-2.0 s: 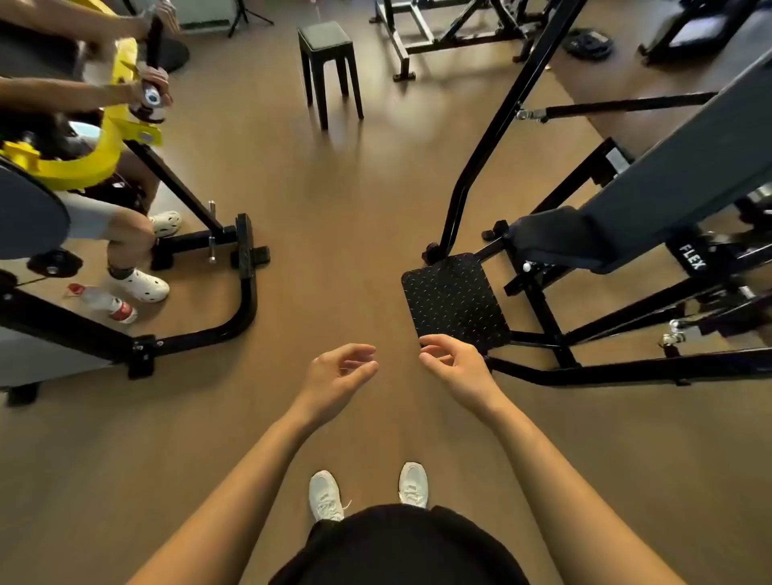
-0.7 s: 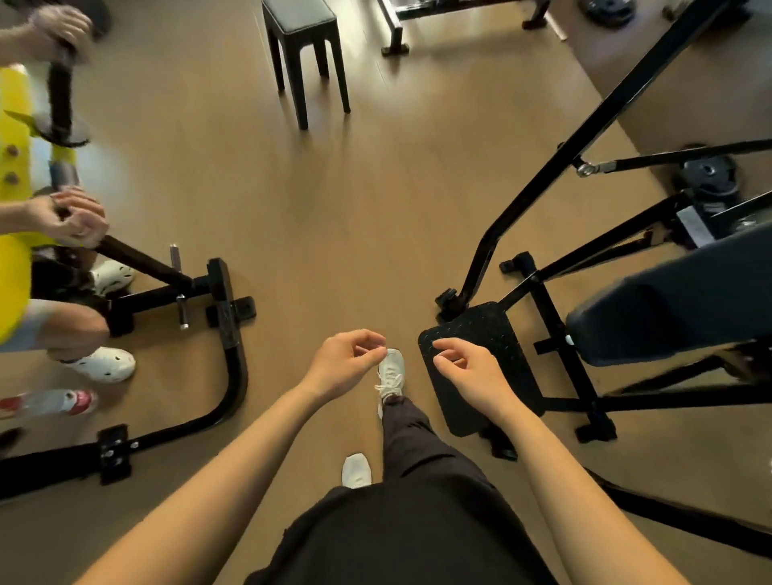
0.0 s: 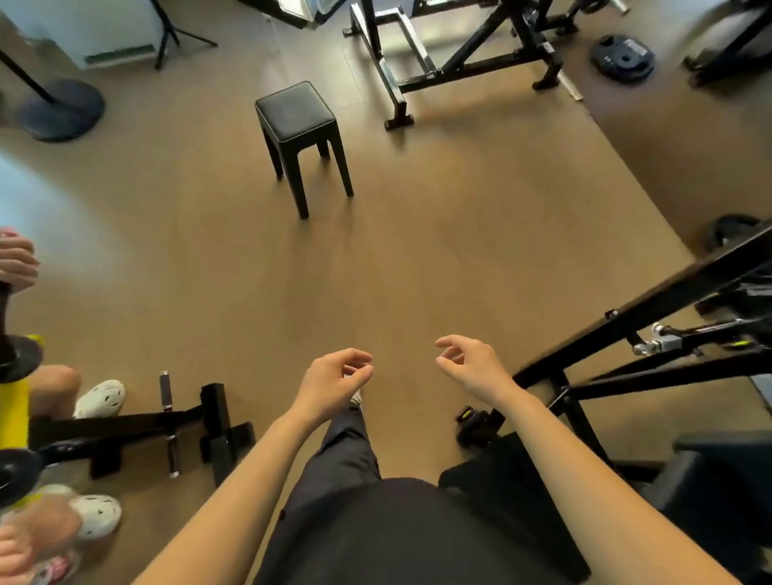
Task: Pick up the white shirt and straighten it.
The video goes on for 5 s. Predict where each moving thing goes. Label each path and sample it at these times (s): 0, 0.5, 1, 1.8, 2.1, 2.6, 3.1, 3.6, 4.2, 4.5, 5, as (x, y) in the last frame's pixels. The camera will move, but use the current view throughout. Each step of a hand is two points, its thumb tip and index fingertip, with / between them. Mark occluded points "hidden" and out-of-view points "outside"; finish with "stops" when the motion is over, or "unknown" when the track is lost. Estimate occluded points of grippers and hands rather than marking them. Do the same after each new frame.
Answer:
white sleeveless shirt: hidden outside outside outside outside outside outside outside outside outside (345, 39)
left hand: (370, 368)/(373, 364) (351, 163)/(353, 166) (386, 33)/(387, 38) outside outside outside outside outside outside outside outside
right hand: (437, 358)/(435, 347) (408, 183)/(409, 178) (432, 43)/(430, 44) outside outside outside outside outside outside outside outside

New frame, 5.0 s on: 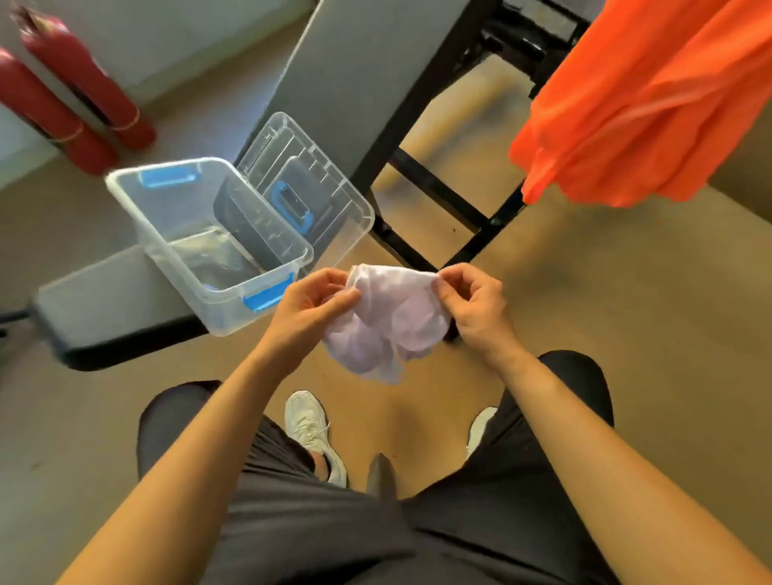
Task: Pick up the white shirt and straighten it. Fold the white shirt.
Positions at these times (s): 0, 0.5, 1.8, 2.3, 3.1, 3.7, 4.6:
white sleeveless shirt: (386, 317) (381, 359) (368, 359) (333, 362) (365, 359) (362, 342) (394, 391)
left hand: (361, 292)/(365, 288) (297, 344)/(304, 354) (366, 290)/(372, 298) (266, 305)/(270, 316) (230, 320)/(223, 317) (224, 277)/(227, 273) (378, 336)/(390, 333)
right hand: (434, 279)/(433, 284) (481, 295)/(477, 308) (403, 359)/(410, 345) (428, 330)/(428, 327) (473, 266)/(476, 271) (488, 263)/(469, 255) (381, 365)/(386, 331)

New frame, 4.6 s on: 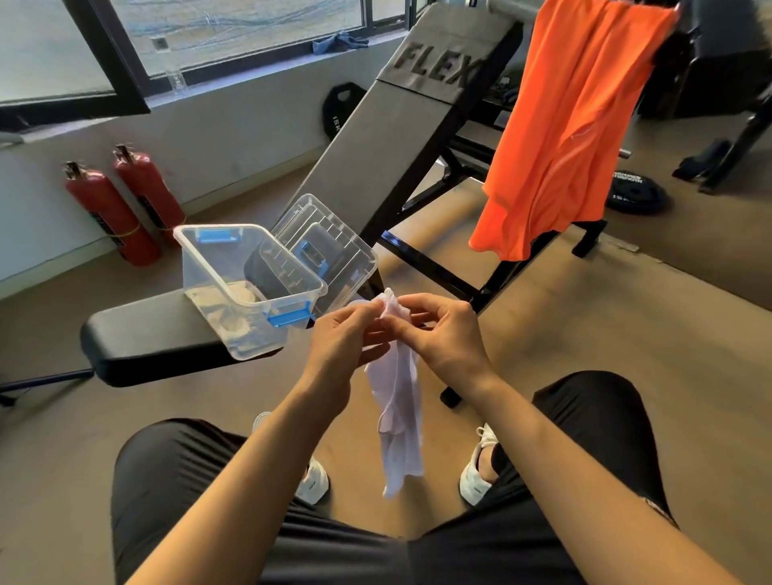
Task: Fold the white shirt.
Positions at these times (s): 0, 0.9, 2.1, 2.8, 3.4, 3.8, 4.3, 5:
white sleeveless shirt: (397, 386) (420, 363) (404, 381) (416, 339) (436, 325) (390, 380) (394, 395) (416, 438)
left hand: (382, 303)/(392, 310) (387, 344)/(393, 344) (402, 310)/(402, 287) (412, 386)/(396, 354) (402, 391)/(403, 389) (372, 388)/(373, 382) (384, 365)/(391, 355) (398, 429)/(386, 382)
right hand: (385, 321)/(389, 302) (448, 283)/(446, 279) (410, 285)/(414, 277) (433, 265)/(429, 252) (487, 222)/(490, 215) (466, 295)/(467, 290) (408, 398)/(413, 367) (427, 419)/(416, 376)

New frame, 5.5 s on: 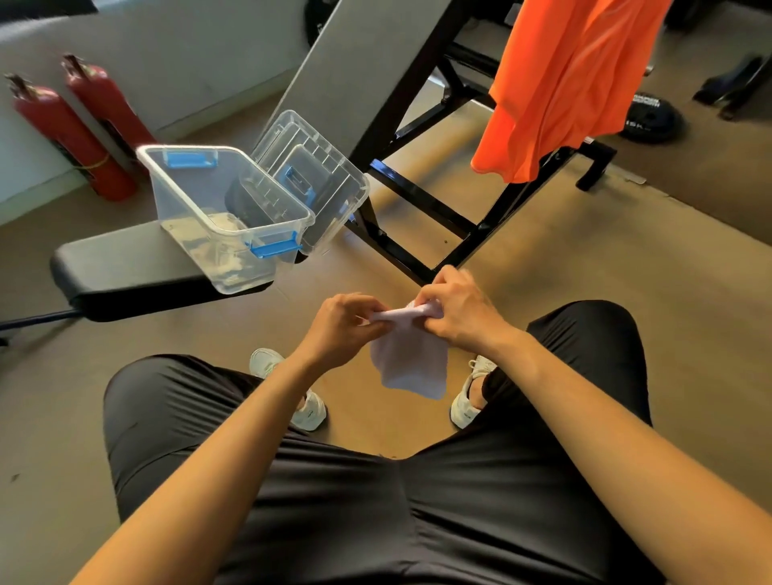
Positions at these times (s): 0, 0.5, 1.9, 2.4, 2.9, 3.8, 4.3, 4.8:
white sleeveless shirt: (410, 350) (390, 365) (412, 341) (412, 346) (388, 347) (376, 365) (387, 377) (372, 386)
left hand: (390, 325)/(391, 318) (390, 329)/(385, 307) (356, 349)/(350, 316) (351, 353)/(361, 343) (365, 353)/(364, 329) (366, 363)/(380, 344) (373, 364)/(375, 338) (366, 352)/(358, 334)
right hand: (419, 318)/(417, 309) (399, 308)/(399, 299) (494, 287)/(500, 284) (497, 286)/(497, 283) (417, 305)/(422, 300) (398, 348)/(400, 307) (405, 357)/(406, 351) (395, 394)/(374, 363)

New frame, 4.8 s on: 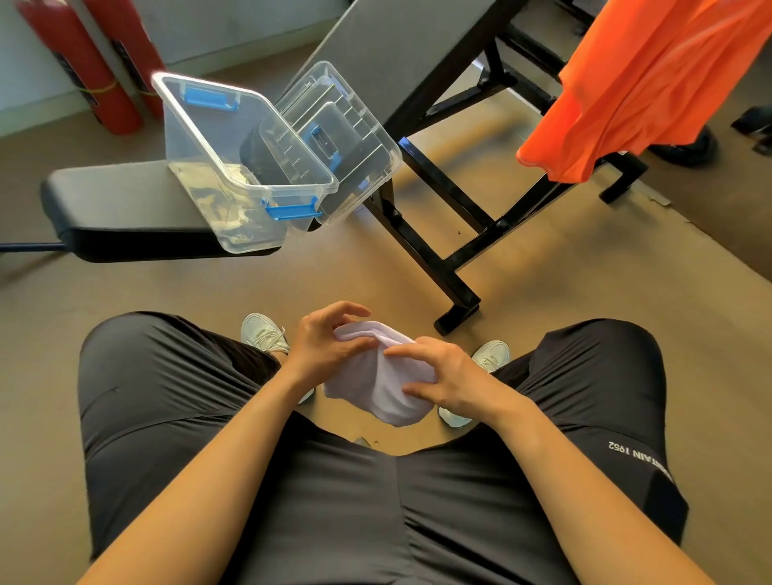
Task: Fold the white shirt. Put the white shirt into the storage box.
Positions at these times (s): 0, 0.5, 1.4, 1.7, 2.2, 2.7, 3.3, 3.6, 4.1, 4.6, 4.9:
white sleeveless shirt: (378, 374) (386, 364) (407, 343) (396, 347) (394, 339) (363, 288) (312, 130) (267, 118) (192, 130) (191, 141) (200, 137)
clear storage box with blue latches: (241, 163) (241, 163) (241, 163) (241, 163) (241, 163) (241, 163) (235, 156) (243, 158) (208, 146) (219, 144) (219, 146)
left hand: (376, 338)/(369, 317) (370, 331)/(358, 336) (387, 338)/(406, 326) (372, 320)/(371, 300) (396, 341)/(390, 293) (359, 293)/(338, 251) (233, 143)/(206, 119) (208, 155)/(185, 123) (162, 183)/(128, 145) (174, 185)/(141, 144) (176, 183)/(145, 145)
right hand: (401, 386)/(383, 351) (423, 370)/(398, 335) (410, 344)/(419, 310) (424, 352)/(414, 313) (405, 344)/(401, 296) (370, 292)/(360, 258) (325, 126)/(322, 79) (276, 114)/(271, 72) (208, 135)/(195, 98) (209, 173)/(187, 125) (218, 197)/(186, 162)

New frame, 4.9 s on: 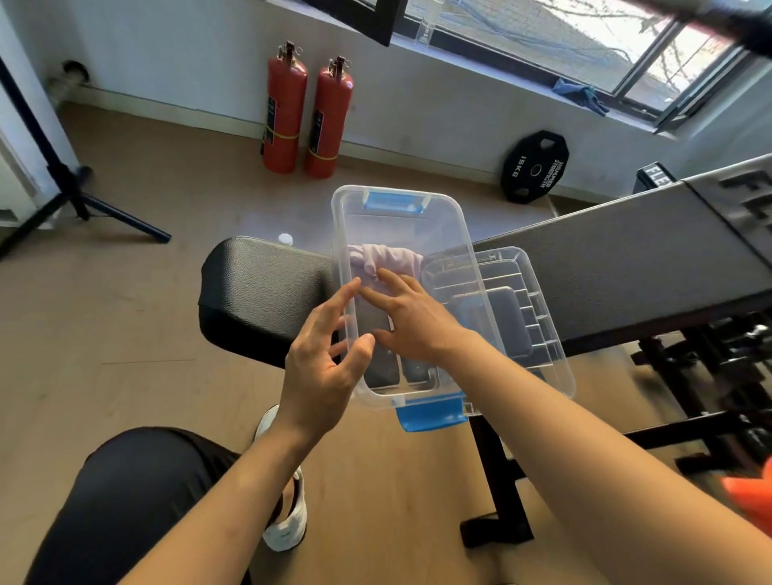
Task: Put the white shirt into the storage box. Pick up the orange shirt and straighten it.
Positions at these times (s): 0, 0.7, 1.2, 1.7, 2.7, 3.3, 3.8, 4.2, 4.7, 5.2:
white sleeveless shirt: (384, 265) (396, 294) stops
orange shirt: (753, 498) (753, 498) (753, 498) (753, 498) outside outside outside outside outside outside
clear storage box with blue latches: (410, 299) (417, 312) (417, 321) stops
left hand: (365, 335)/(357, 281) (425, 323)/(407, 274) (595, 478)/(585, 468) outside outside outside outside outside outside outside
right hand: (366, 330)/(357, 281) (448, 337)/(452, 319) (755, 540)/(756, 532) outside outside outside outside outside outside outside

